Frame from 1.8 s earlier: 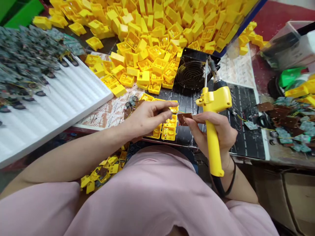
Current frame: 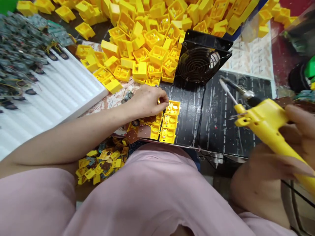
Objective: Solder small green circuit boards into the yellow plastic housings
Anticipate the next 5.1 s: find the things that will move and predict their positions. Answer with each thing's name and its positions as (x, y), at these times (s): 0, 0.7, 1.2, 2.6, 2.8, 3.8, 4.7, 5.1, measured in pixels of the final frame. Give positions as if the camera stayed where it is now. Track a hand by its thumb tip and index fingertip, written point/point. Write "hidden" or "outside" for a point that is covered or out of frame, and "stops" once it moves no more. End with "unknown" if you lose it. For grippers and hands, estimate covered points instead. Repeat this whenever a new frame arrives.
yellow soldering gun: (273, 134) (223, 141) (222, 138) (235, 130) (236, 129) (214, 135) (226, 134) (230, 130)
left hand: (165, 104)/(165, 105) (166, 107)/(163, 109) (165, 107)/(162, 110) (166, 106)/(159, 110) (165, 106)/(160, 110) (164, 101)/(162, 103) stops
right hand: (266, 155)/(288, 111) (201, 134)/(208, 124) (198, 131)/(205, 135) (223, 125)/(208, 118) (219, 125)/(238, 104) (194, 127)/(202, 131) (211, 128)/(223, 122) (216, 123)/(245, 117)

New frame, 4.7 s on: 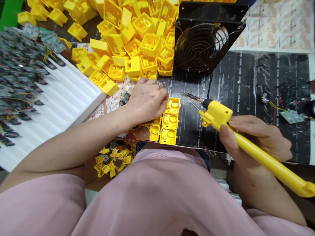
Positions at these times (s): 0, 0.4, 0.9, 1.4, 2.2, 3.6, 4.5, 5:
yellow soldering gun: (236, 136) (242, 131) (266, 136) (247, 147) (208, 142) hidden (123, 142) hidden
left hand: (164, 98)/(161, 103) (166, 99)/(162, 101) (134, 78)/(135, 78) (163, 98)/(163, 99) (164, 97)/(165, 100) (164, 104)/(172, 94) (58, 158)/(85, 138) (109, 120)/(121, 115)
right hand: (218, 127)/(232, 122) (224, 122)/(265, 114) (260, 146)/(267, 113) (225, 149)/(258, 116) (192, 129)/(199, 137) unknown

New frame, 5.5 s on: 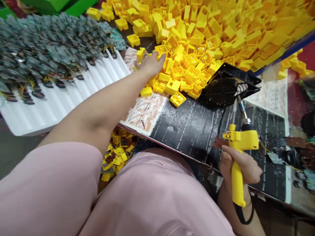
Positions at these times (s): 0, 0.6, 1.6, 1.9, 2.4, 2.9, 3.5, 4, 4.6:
yellow soldering gun: hidden (218, 120) (218, 140) (211, 134) (220, 117) (209, 117) (207, 118) (190, 115) (205, 123)
yellow plastic housing: (178, 99) (178, 99) (199, 137) (197, 136) (187, 143) stops
yellow plastic housing: hidden hidden (190, 109) (190, 109) (190, 109) (195, 120) (194, 123) (184, 120) (192, 125)
yellow plastic housing: hidden hidden (169, 108) (169, 108) (170, 112) (175, 114) (181, 119) (179, 121) (179, 121)
yellow plastic housing: hidden hidden hidden hidden hidden hidden hidden (152, 113) (153, 122)
left hand: (166, 51)/(157, 54) (156, 111)/(160, 94) (175, 139)/(181, 128) (172, 134)/(179, 122) (168, 116)/(176, 110) (176, 110)/(179, 111) (177, 116)/(170, 114) (156, 118)/(158, 108) (155, 127)/(158, 116)

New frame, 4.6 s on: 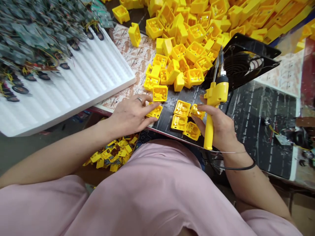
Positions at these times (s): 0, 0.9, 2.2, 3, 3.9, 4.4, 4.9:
yellow soldering gun: (212, 108) (212, 119) (226, 119) (227, 122) hidden hidden hidden
yellow plastic housing: (192, 131) (192, 131) (199, 130) (200, 131) (206, 133) stops
yellow plastic housing: (197, 111) (198, 112) (206, 116) (207, 117) (210, 117) stops
yellow plastic housing: (155, 111) (165, 116) (174, 119) stops
yellow plastic housing: (160, 94) (170, 106) (180, 106) stops
yellow plastic housing: hidden (154, 70) (156, 70) (163, 103) (167, 104) stops
green circuit board with speaker: hidden hidden hidden hidden (79, 3) outside (139, 97)
left hand: (157, 117)/(158, 105) (174, 120)/(181, 95) (156, 75)/(152, 65) (162, 96)/(157, 96) (83, 27)/(99, 37) (62, 9)/outside (142, 96)/(139, 96)
right hand: (194, 116)/(196, 110) (186, 143)/(196, 120) (201, 129)/(209, 117) (199, 133)/(210, 120) unknown

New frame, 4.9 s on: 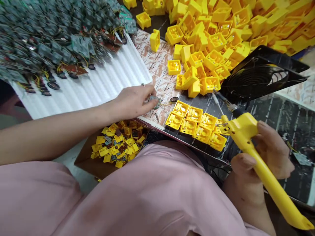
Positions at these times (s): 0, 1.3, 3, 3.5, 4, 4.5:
yellow soldering gun: hidden (265, 141) (234, 148) (229, 145) (231, 141) (221, 138)
green circuit board with speaker: (154, 100) (157, 91) hidden hidden hidden hidden
left hand: (157, 99)/(153, 99) (167, 95)/(168, 97) (173, 105)/(167, 109) (174, 105)/(168, 109) (176, 99)/(175, 104) (178, 99)/(173, 102)

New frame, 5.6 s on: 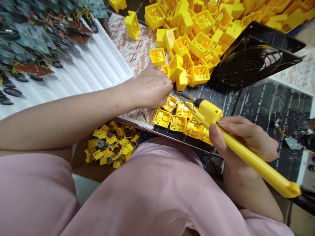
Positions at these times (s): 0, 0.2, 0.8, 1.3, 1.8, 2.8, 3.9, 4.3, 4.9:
yellow soldering gun: (229, 139) (228, 139) (237, 142) (237, 142) (243, 146) (207, 162) (218, 156) (216, 158) (203, 160)
green circuit board with speaker: hidden hidden (139, 93) (136, 91) (145, 109) (153, 111) (147, 113) (150, 109) (154, 106)
left hand: (165, 94)/(163, 97) (164, 95)/(162, 97) (142, 71)/(147, 75) (141, 90)/(140, 91) (151, 108)/(156, 107) (153, 118)/(149, 120) (155, 115)/(153, 115) (155, 112)/(155, 117) (155, 110)/(154, 113)
right hand: (204, 123)/(210, 128) (207, 127)/(217, 126) (216, 129)/(241, 119) (216, 128)/(238, 119) (223, 133)/(245, 121) (188, 152)/(196, 156) (199, 147)/(215, 135) (197, 146)/(212, 135) (186, 148)/(193, 150)

